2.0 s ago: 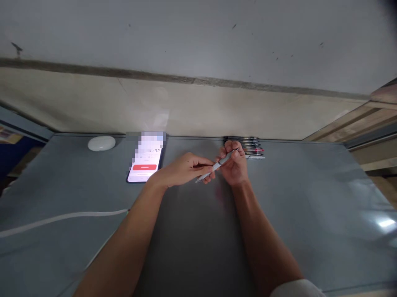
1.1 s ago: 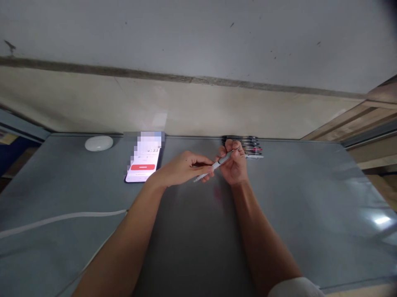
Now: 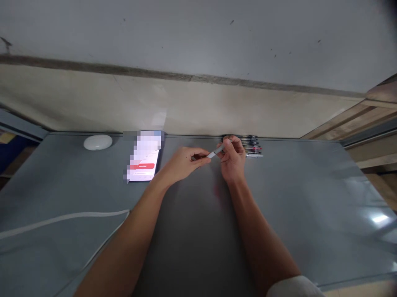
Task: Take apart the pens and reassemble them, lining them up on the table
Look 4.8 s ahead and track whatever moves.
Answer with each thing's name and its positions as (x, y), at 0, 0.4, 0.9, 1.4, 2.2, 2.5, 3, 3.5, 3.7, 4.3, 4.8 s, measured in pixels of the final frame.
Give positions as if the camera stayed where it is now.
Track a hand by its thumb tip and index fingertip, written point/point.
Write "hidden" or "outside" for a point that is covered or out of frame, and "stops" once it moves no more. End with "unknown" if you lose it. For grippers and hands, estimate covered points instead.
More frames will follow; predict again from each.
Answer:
white pen with gray grip: (212, 155) (215, 164) (213, 154) (216, 159) (215, 161) (210, 156) (195, 146) (212, 156) (221, 157) (230, 159) (230, 156)
left hand: (211, 159)/(212, 160) (214, 166)/(213, 179) (212, 158)/(212, 163) (215, 162)/(212, 173) (214, 164)/(212, 174) (209, 161)/(211, 163) (197, 144)/(197, 143) (205, 160)/(203, 156) (206, 166)/(204, 155) (205, 169)/(200, 150) (208, 168)/(200, 147)
right hand: (226, 141)/(230, 142) (231, 148)/(231, 148) (227, 142)/(230, 142) (231, 144)/(232, 144) (229, 147)/(232, 146) (225, 142)/(227, 140) (210, 162)/(208, 158) (239, 153)/(231, 151) (252, 150)/(240, 148) (264, 155)/(251, 163) (261, 150)/(251, 162)

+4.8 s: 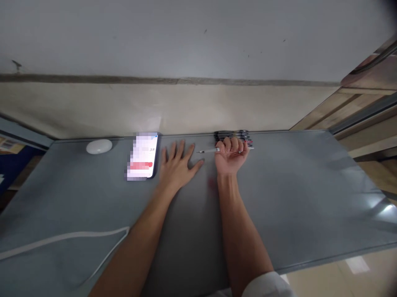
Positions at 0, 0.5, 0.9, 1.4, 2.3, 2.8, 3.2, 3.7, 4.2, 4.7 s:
white pen with gray grip: (220, 150) (219, 149) (219, 149) (219, 148) (217, 150) (217, 151) (218, 151) (214, 160) (211, 167) (216, 166)
right hand: (247, 142)/(239, 154) (249, 141)/(238, 152) (248, 141)/(237, 151) (250, 141)/(237, 152) (244, 141)/(236, 153) (246, 140)/(235, 152) (252, 143)/(235, 152) (244, 148)/(228, 158) (217, 168)/(210, 163) (219, 169)/(211, 165)

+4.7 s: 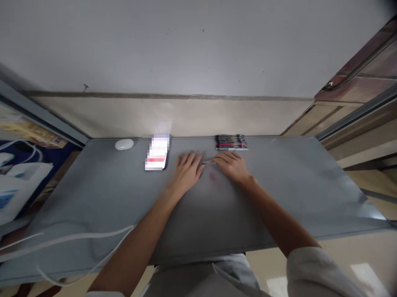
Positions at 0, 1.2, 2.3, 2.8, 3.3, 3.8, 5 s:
white pen with gray grip: (216, 160) (231, 151) (232, 153) (226, 151) (227, 154) (228, 152) (210, 153)
bunch of black and red pens: (231, 142) (231, 142) (231, 142) (231, 143) (228, 143) (226, 145) (218, 155)
left hand: (203, 166)/(203, 156) (202, 168)/(199, 157) (196, 176)/(196, 163) (212, 162)/(214, 153) (225, 156)/(224, 147) (221, 151)/(225, 150) (213, 156)/(213, 150)
right hand: (218, 164)/(212, 161) (234, 153)/(229, 152) (208, 175)/(206, 165) (224, 154)/(220, 147) (226, 145)/(223, 137) (225, 145)/(224, 137) (229, 156)/(222, 150)

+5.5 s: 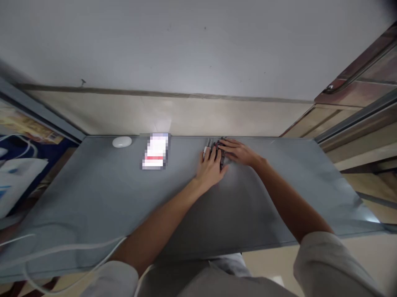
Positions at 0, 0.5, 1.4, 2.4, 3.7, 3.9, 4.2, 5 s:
white pen with gray grip: (206, 149) hidden hidden (189, 139) (193, 136) stops
bunch of black and red pens: (216, 150) (211, 146) (203, 147) (200, 148) (195, 145) stops
left hand: (227, 164)/(220, 149) (207, 159)/(212, 148) (202, 156)/(203, 141) (209, 156)/(206, 140) (195, 168)/(197, 156) (194, 177)/(196, 165) (197, 174)/(198, 162) (199, 159)/(201, 158)
right hand: (227, 154)/(218, 146) (221, 150)/(213, 144) (215, 152)/(210, 146) (213, 154)/(209, 146) (212, 161)/(207, 154) (209, 170)/(205, 163) (208, 172)/(203, 165) (211, 168)/(206, 161)

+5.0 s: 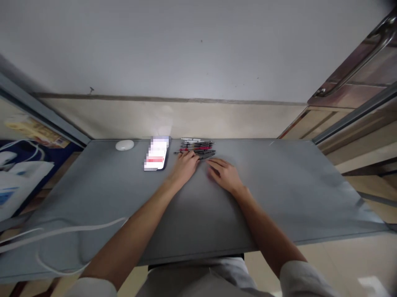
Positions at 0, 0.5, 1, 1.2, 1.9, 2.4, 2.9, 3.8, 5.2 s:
black pen with clear barrel: (202, 156) (202, 169) (201, 161) (203, 162) (204, 162) (204, 164) (204, 163) (205, 159) (204, 162)
left hand: (199, 160)/(201, 160) (203, 168)/(205, 172) (204, 164)/(203, 170) (205, 164)/(207, 164) (206, 166)/(206, 165) (206, 168)/(208, 170) (205, 167)/(208, 170) (206, 165)/(207, 165) (205, 166)/(207, 165)
right hand: (210, 169)/(205, 162) (214, 155)/(212, 152) (213, 147)/(215, 146) (213, 148)/(216, 147) (212, 149)/(215, 148) (209, 150)/(212, 148) (211, 150)/(213, 149) (214, 148)/(217, 146) (212, 150)/(215, 146)

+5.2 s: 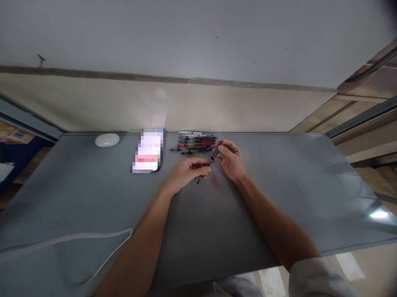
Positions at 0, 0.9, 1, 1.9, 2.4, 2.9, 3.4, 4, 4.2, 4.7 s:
black pen with clear barrel: (208, 164) (208, 162) (209, 163) (209, 165) (208, 166) (199, 176) (199, 174) (191, 162) stops
black pen grip section: (215, 153) (216, 151) (216, 152) (217, 152) (217, 152) (215, 152) (219, 144) (207, 147) stops
left hand: (210, 169)/(211, 165) (210, 166)/(211, 165) (210, 167)/(213, 169) (210, 168)/(214, 168) (211, 169)/(213, 171) (212, 171)/(213, 169) (209, 167)/(210, 168) (196, 156)/(198, 154) stops
right hand: (219, 148)/(222, 144) (217, 150)/(222, 143) (218, 151)/(221, 142) (220, 151)/(221, 143) (220, 152)/(220, 143) (219, 150)/(222, 144) (223, 142)/(225, 136) (212, 150)/(203, 148) (211, 151)/(203, 151) (211, 152)/(205, 153)

